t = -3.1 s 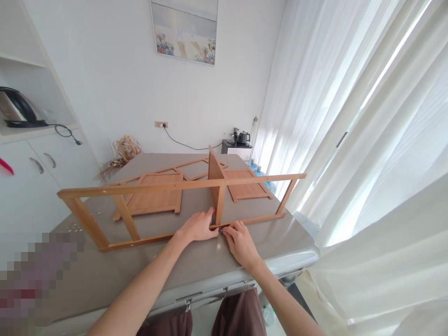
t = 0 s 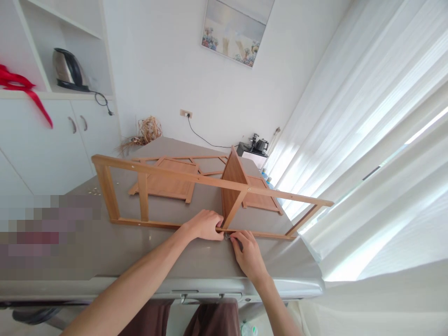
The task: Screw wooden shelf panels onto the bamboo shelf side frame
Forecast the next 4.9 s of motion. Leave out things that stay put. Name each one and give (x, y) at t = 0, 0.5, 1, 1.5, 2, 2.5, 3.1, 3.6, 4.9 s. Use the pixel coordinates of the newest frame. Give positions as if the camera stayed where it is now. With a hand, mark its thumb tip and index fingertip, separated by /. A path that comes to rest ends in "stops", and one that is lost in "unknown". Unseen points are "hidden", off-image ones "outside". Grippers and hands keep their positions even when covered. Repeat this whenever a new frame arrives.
wooden shelf panel: (259, 197) (259, 197) (259, 197) (259, 197) (259, 197) (259, 197) (259, 197) hidden (281, 188)
left hand: (222, 234)/(217, 231) (222, 234)/(218, 231) (224, 233)/(218, 231) (224, 234)/(218, 231) (224, 233)/(218, 231) (222, 235)/(217, 233) (224, 236)/(217, 233) (224, 236)/(218, 233) (289, 212)/(287, 198)
right hand: (235, 239)/(229, 239) (237, 241)/(229, 240) (236, 241)/(228, 239) (236, 240)/(230, 239) (237, 239)/(231, 240) (240, 242)/(233, 244) (252, 207)/(249, 204) unknown

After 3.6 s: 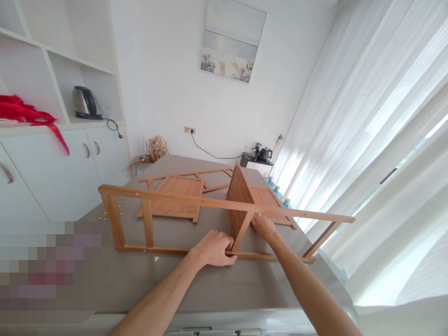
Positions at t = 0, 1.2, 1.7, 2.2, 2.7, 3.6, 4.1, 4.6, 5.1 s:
wooden shelf panel: hidden (297, 203) (287, 200) (297, 203) (313, 208) (308, 209) (305, 216) (302, 215) (299, 214)
left hand: (236, 259)/(228, 255) (304, 228)/(299, 212) (292, 220)/(289, 214) (298, 218)/(296, 212) (317, 224)/(314, 222) (325, 229)/(324, 223) (255, 290)/(259, 289) (198, 224)/(199, 215) (204, 226)/(202, 218)

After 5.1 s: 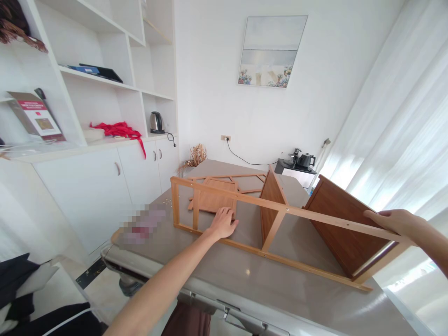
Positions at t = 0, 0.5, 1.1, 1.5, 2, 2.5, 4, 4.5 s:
wooden shelf panel: (346, 227) (347, 224) (348, 223) (346, 227) (344, 226) (347, 222) (357, 215) (356, 216)
left hand: (238, 222)/(236, 214) (282, 283)/(284, 274) (293, 205)/(287, 208) (175, 166)/(171, 167) unknown
right hand: (361, 215)/(372, 223) (365, 213)/(377, 225) (358, 214)/(370, 222) (355, 214)/(370, 228) (356, 219)/(366, 227) (359, 214)/(369, 222) (378, 216)/(388, 223) (378, 216)/(387, 223)

